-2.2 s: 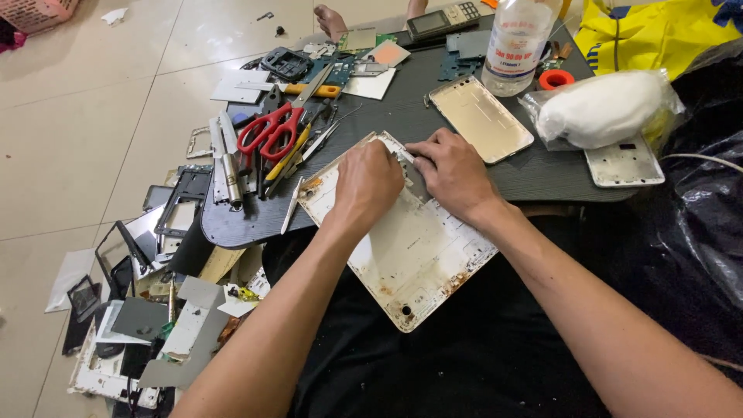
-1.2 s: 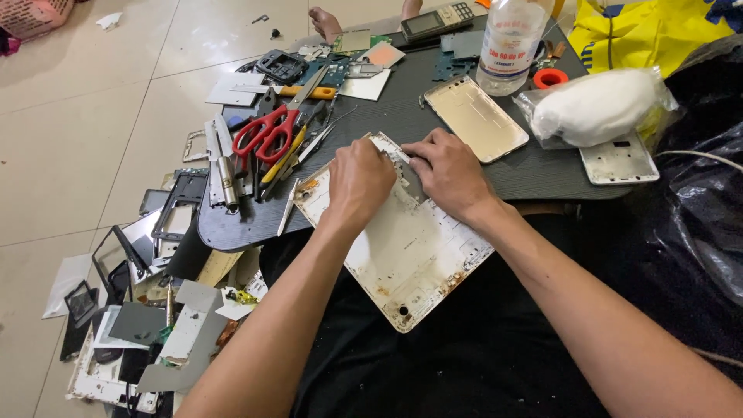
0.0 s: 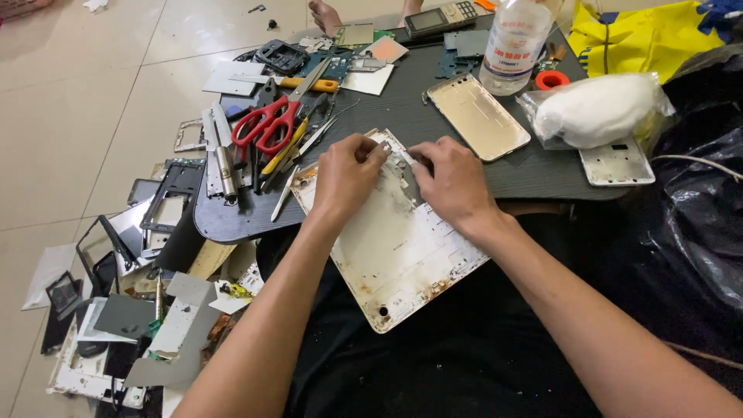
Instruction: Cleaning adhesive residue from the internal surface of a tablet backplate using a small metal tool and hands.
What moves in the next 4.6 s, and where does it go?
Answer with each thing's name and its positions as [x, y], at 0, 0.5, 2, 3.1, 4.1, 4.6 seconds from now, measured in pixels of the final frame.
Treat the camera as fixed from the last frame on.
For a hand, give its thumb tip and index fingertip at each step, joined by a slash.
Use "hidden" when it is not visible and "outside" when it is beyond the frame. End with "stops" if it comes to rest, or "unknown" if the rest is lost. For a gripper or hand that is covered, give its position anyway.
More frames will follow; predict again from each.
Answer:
small metal scraper blade: [384, 146] [386, 156] [392, 158] stops
left hand: [383, 157]/[379, 155] [386, 163]/[381, 165] [389, 165]/[386, 166] stops

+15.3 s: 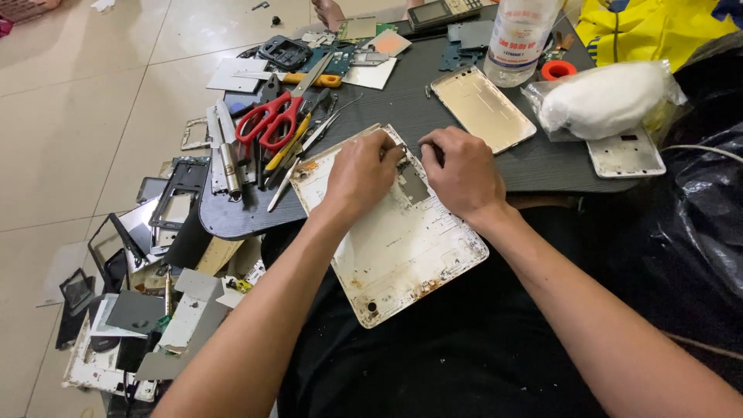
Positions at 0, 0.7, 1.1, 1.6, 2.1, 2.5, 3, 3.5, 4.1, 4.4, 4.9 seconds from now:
small metal scraper blade: [401, 146] [405, 151] [400, 146] [396, 144] [391, 144] [389, 142] [388, 141] [386, 139] [395, 147] [394, 149] [402, 150]
small dark clump of adhesive residue: [403, 164] [403, 164] [403, 164] [403, 164] [401, 165] [404, 162] [418, 176] [446, 186] hidden hidden hidden
left hand: [399, 154]/[397, 156] [401, 159]/[398, 159] [398, 152]/[396, 155] [394, 149]/[395, 150] [390, 149]/[390, 152] [388, 146]/[389, 149] [384, 144]/[387, 146] [385, 143]/[386, 145] [395, 153]/[397, 157] [393, 157]/[396, 160] [401, 156]/[403, 159]
right hand: [423, 143]/[424, 144] [423, 142]/[424, 144] [423, 142]/[424, 144] [422, 143]/[421, 141] [408, 166]/[404, 157] [410, 162]/[409, 160] [424, 176]/[424, 177] [452, 185]/[449, 189] [333, 280]/[330, 273] [306, 272]/[315, 274] [246, 346]/[236, 338]

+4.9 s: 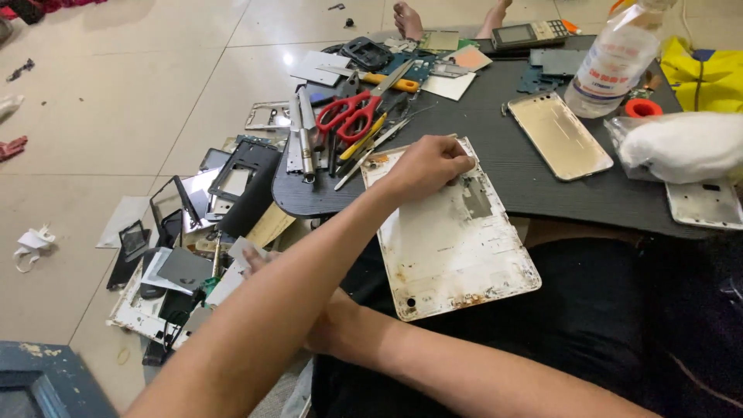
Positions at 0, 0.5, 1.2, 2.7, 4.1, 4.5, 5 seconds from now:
small metal scraper blade: [470, 160] [463, 142] [469, 145] [454, 146] stops
left hand: [470, 167]/[468, 170] [460, 147]/[461, 152] [465, 151]/[466, 156] [455, 152]/[450, 149] [450, 153]/[449, 150] stops
right hand: [285, 320]/[276, 311] [309, 347]/[304, 338] [345, 403]/[341, 394] [305, 406]/[309, 396] [469, 182]/[472, 173] [474, 198]/[466, 188] [474, 197]/[474, 189]

